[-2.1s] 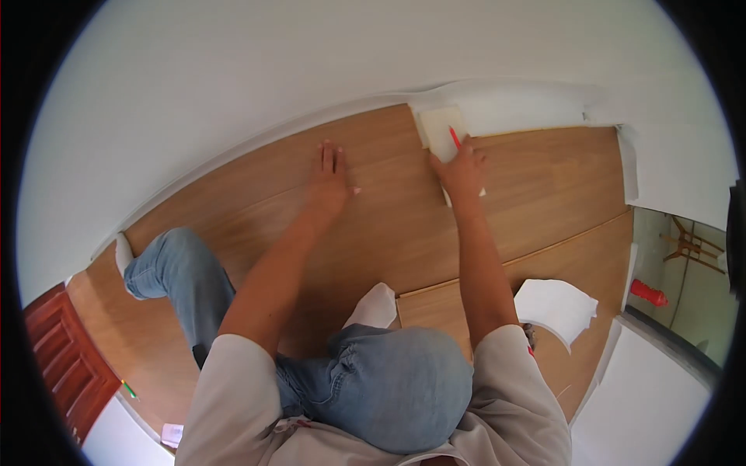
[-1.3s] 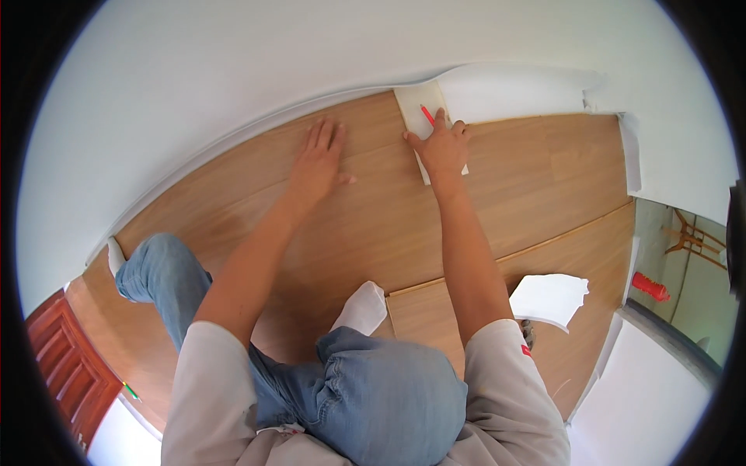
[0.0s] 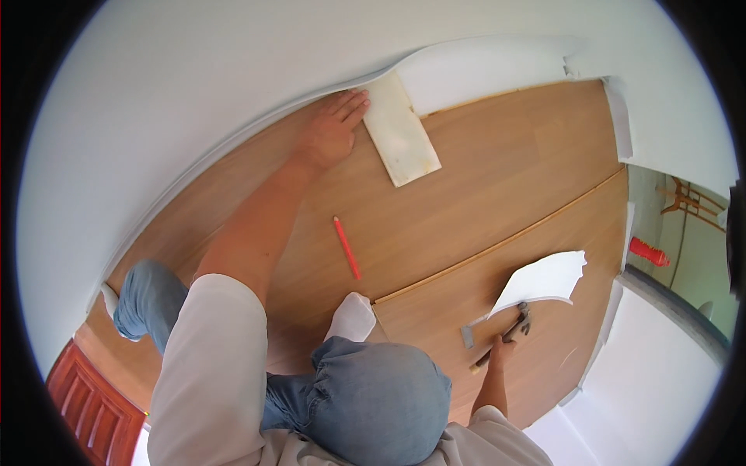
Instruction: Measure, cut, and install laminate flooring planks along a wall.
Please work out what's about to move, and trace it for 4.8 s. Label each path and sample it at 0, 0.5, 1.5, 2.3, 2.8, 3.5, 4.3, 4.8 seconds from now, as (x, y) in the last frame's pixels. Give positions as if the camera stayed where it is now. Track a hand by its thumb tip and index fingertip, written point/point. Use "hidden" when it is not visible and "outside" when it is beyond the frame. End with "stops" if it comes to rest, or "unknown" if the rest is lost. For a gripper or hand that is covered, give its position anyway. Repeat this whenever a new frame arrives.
white rectangular tapping block: (399, 132) (399, 132) (399, 132) (399, 132) (399, 132) (399, 132) (399, 132) (352, 147)
claw hammer: (504, 338) (569, 282) (444, 114) (477, 110) (470, 115) (477, 108) (425, 118) (375, 163)
left hand: (345, 128)/(366, 102) (356, 130)/(369, 106) (347, 128)/(356, 107) (357, 132)/(371, 107) (375, 125)/(382, 105) (360, 114)/(365, 99) (365, 114)/(366, 102) (297, 208)/(298, 186)
right hand: (500, 337)/(509, 339) (567, 268)/(568, 262) (457, 108)/(456, 109) (471, 93)/(474, 96) (487, 100)/(484, 95) (458, 95)/(453, 77) (434, 99)/(435, 99) (390, 119)/(395, 97)

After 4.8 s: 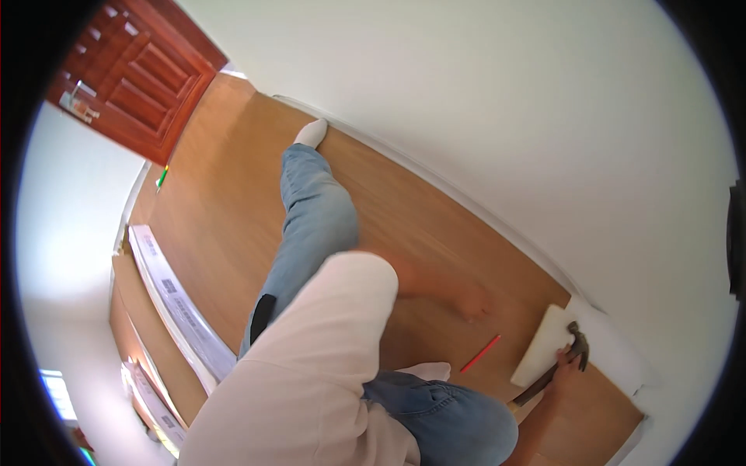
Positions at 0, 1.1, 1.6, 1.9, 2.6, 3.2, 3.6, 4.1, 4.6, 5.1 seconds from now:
white rectangular tapping block: (542, 346) (468, 292) (465, 303) stops
red carpenter pencil: (480, 353) (480, 353) (480, 353) (480, 353) (480, 353) (480, 353) (480, 353) (480, 353) (480, 353) (485, 382)
claw hammer: (552, 369) (491, 292) (471, 310) stops
left hand: (475, 320)/(489, 314) (308, 167)/(304, 152) (260, 137)/(253, 133) (252, 138)/(246, 133) (255, 148)/(252, 144) (260, 148)/(255, 142) (254, 137)/(243, 134) (288, 187)/(275, 172) (289, 178)/(291, 163) (345, 203)/(359, 196)
right hand: (560, 356)/(572, 349) (490, 302)/(505, 299) (397, 185)/(409, 186) (306, 136)/(309, 118) (280, 114)/(279, 103) (282, 114)/(282, 105) (374, 181)/(376, 185) (419, 400)/(420, 404) (390, 396)/(397, 396) (466, 375)/(471, 375)

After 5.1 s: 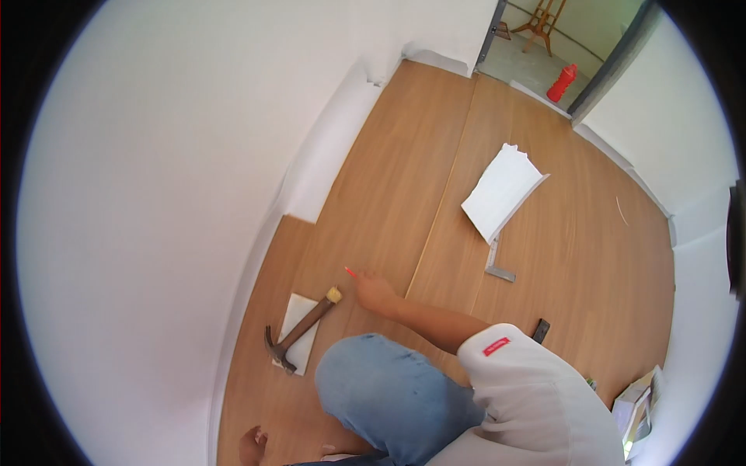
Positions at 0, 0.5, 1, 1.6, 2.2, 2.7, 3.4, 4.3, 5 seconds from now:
white rectangular tapping block: (297, 333) (297, 323) (293, 345) (291, 397) stops
red carpenter pencil: (353, 275) (472, 310) (476, 302) (475, 241) (530, 256) (471, 293) (400, 277) (511, 201) (498, 140)
claw hammer: (303, 326) (304, 317) (298, 330) (295, 387) (284, 384) stops
torn white sheet: (502, 190) (502, 190) (502, 190) (494, 189) (573, 242) (567, 293) stops
wood-grain laminate plank: (464, 198) (464, 198) (464, 198) (464, 198) (464, 198) (459, 194) (424, 181) (393, 138) (408, 178)
left hand: (267, 436)/(258, 426) (306, 345)/(284, 315) (308, 355)/(279, 327) (300, 400)/(273, 388) (340, 355)/(341, 347) (386, 302)/(385, 291) (344, 288)/(361, 286) (259, 247)/(270, 255) (317, 262)/(295, 247)
right hand: (362, 289)/(362, 283) (467, 316)/(471, 316) (457, 317)/(460, 320) (475, 253)/(485, 239) (531, 264)/(534, 263) (456, 303)/(458, 308) (388, 297)/(397, 302) (502, 207)/(504, 208) (490, 131)/(487, 133)

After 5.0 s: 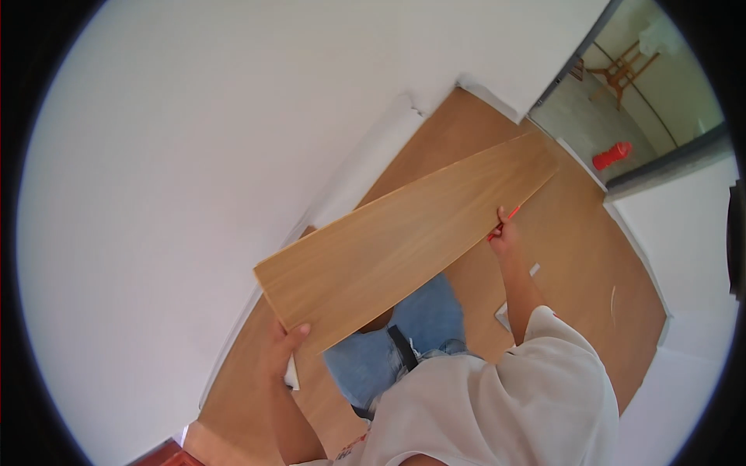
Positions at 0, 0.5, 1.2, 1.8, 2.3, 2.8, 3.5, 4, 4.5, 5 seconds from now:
red carpenter pencil: (504, 224) (632, 217) (339, 295) (344, 248) (424, 205) (421, 202) (417, 190) (345, 215) (334, 220) (343, 237)
wood-grain laminate plank: (414, 233) (534, 184) (303, 309) (357, 281) (367, 232) (374, 224) (369, 232) (358, 239) (358, 241) (364, 228)
left hand: (307, 324)/(301, 300) (322, 295)/(319, 292) (290, 455)/(264, 405) (334, 359)/(331, 346) (335, 289)/(335, 282) (344, 285)/(345, 278) (342, 276)/(342, 270) stops
right hand: (505, 207)/(501, 208) (628, 219)/(619, 192) (319, 328)/(342, 292) (344, 255)/(345, 252) (409, 201)/(412, 208) (409, 200)/(413, 204) (409, 196)/(419, 201) (334, 213)/(339, 224) (325, 223)/(327, 226) (344, 232)/(337, 225)

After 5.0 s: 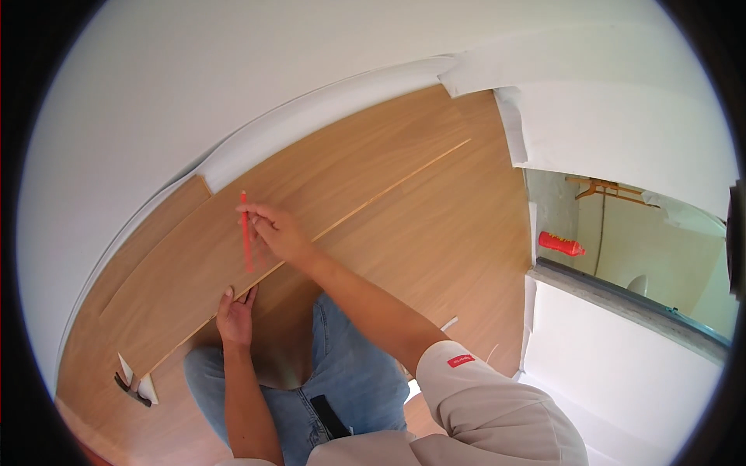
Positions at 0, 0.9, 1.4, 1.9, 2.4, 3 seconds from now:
red carpenter pencil: (246, 232) (235, 205) (239, 207) (262, 181) (416, 171) (397, 165)
wood-grain laminate plank: (277, 212) (250, 228) (252, 229) (281, 203) (317, 173) (304, 167)
left hand: (227, 290)/(229, 277) (231, 287)/(236, 274) (233, 287)/(238, 275) (229, 290)/(233, 277) (205, 298)/(210, 287) (194, 290)/(198, 279)
right hand: (249, 224)/(240, 204) (217, 201)/(220, 196) (219, 202)/(222, 197) (233, 183)/(231, 191) (414, 169)/(415, 172) (380, 162)/(379, 165)

